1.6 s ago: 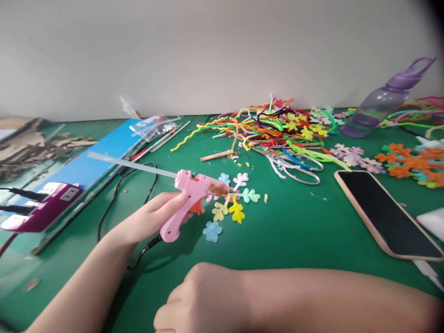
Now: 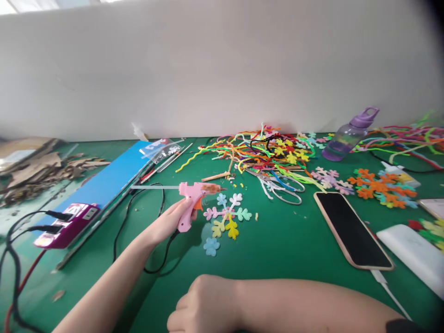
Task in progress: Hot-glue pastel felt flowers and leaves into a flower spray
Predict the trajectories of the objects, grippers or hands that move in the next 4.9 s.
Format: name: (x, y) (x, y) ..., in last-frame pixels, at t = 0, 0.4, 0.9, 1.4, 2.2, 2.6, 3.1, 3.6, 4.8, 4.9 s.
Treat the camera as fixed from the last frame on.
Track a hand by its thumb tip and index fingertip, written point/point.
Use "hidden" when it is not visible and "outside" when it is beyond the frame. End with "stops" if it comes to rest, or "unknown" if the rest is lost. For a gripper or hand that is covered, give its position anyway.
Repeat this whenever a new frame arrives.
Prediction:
light blue felt flower: (212, 246) (212, 246) (212, 246) (212, 246) (212, 246) (212, 246) (214, 251) (221, 222) (229, 233) (229, 234)
left hand: (193, 198)/(195, 217) (193, 191)/(191, 210) (193, 194)/(189, 209) (196, 209)/(189, 207) (193, 203)/(182, 198) (212, 239)/(212, 234) (211, 251)/(210, 248) (219, 222)/(217, 220) (233, 236)/(229, 230) (233, 238)/(229, 231)
right hand: outside outside outside outside outside outside outside outside (233, 230)/(231, 232) (233, 231)/(230, 233)

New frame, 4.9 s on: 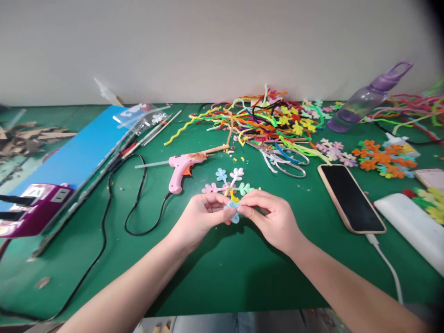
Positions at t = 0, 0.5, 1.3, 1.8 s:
light blue felt flower: (234, 211) (237, 200) (237, 204) (237, 206)
left hand: (241, 215)/(234, 208) (239, 206)/(239, 211) (239, 211)/(233, 211) (237, 209)/(234, 214)
right hand: (240, 208)/(236, 211) (242, 203)/(243, 202) (238, 213)/(240, 209) (234, 218)/(242, 214)

